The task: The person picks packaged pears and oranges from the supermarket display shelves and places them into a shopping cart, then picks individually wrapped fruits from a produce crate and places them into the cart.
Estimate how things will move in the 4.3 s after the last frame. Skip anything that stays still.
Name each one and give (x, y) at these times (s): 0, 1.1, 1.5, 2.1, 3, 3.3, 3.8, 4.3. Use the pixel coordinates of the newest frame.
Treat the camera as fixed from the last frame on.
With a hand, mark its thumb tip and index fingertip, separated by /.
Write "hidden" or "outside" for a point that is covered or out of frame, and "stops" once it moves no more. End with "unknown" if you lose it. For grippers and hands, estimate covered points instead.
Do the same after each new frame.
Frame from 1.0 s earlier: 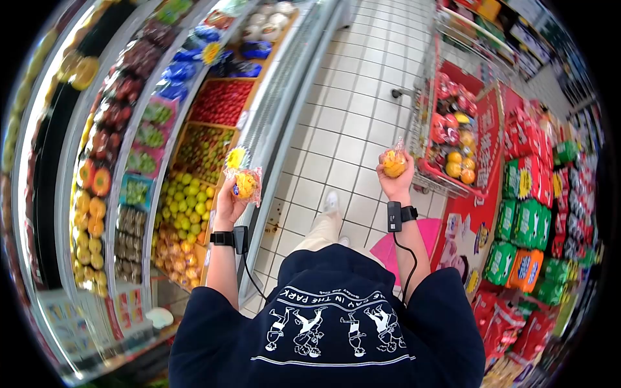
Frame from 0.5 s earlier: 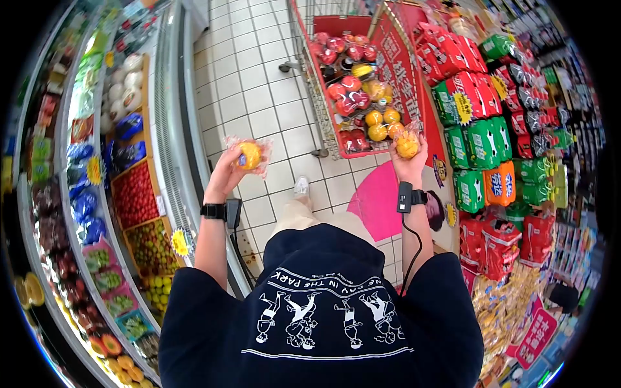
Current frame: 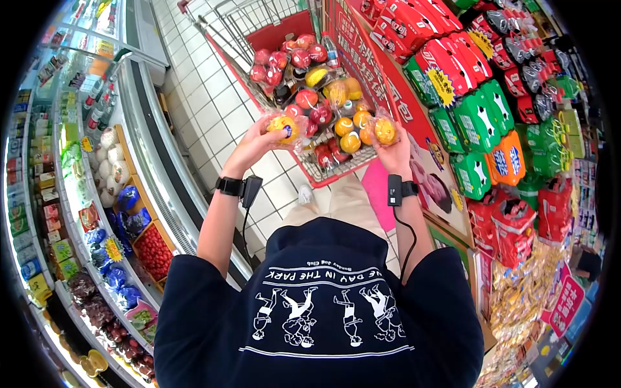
plastic-wrapped yellow fruit with blue sticker: (283, 128) (356, 59) (353, 66) (349, 47) hidden hidden hidden hidden
plastic-wrapped yellow-orange fruit: (385, 130) (363, 90) (362, 93) (360, 81) hidden hidden hidden hidden
left hand: (285, 132)/(288, 118) (357, 71)/(351, 57) (350, 76)/(351, 64) (323, 57)/(322, 57) (228, 270)/(229, 269) (241, 291)/(243, 291) (212, 290)/(215, 293) (169, 229)/(169, 234)
right hand: (399, 123)/(387, 117) (357, 89)/(367, 86) (358, 93)/(364, 90) (358, 82)/(362, 75) (264, 145)/(272, 129) (258, 164)/(263, 147) (230, 114)/(236, 100) (220, 76)/(235, 59)

